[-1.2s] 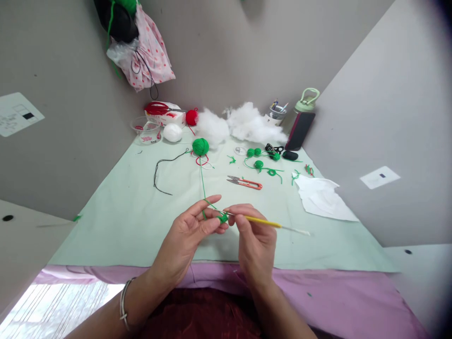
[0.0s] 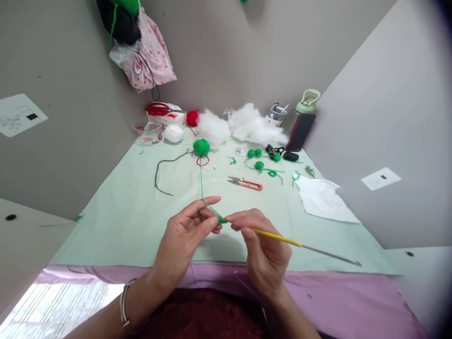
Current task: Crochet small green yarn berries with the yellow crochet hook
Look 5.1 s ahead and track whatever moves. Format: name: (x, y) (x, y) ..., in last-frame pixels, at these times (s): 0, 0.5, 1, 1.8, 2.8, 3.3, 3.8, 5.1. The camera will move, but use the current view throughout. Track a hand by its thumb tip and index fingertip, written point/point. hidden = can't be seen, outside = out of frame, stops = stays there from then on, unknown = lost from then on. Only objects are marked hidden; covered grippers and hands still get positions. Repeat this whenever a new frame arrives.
yellow crochet hook: (281, 239) (242, 280) (282, 237) (246, 271) (269, 223) (270, 225) (270, 216) (284, 236)
left hand: (220, 215)/(221, 199) (224, 221)/(219, 197) (227, 219)/(226, 198) (227, 218)/(226, 200) (226, 222)/(218, 193) (228, 219)/(228, 200) (226, 222)/(224, 198) (224, 221)/(222, 201)
right hand: (243, 226)/(232, 227) (226, 236)/(215, 232) (247, 225)/(236, 226) (229, 232)/(220, 225) (242, 220)/(233, 222) (243, 217)/(235, 219) (248, 213)/(240, 216) (246, 225)/(236, 226)

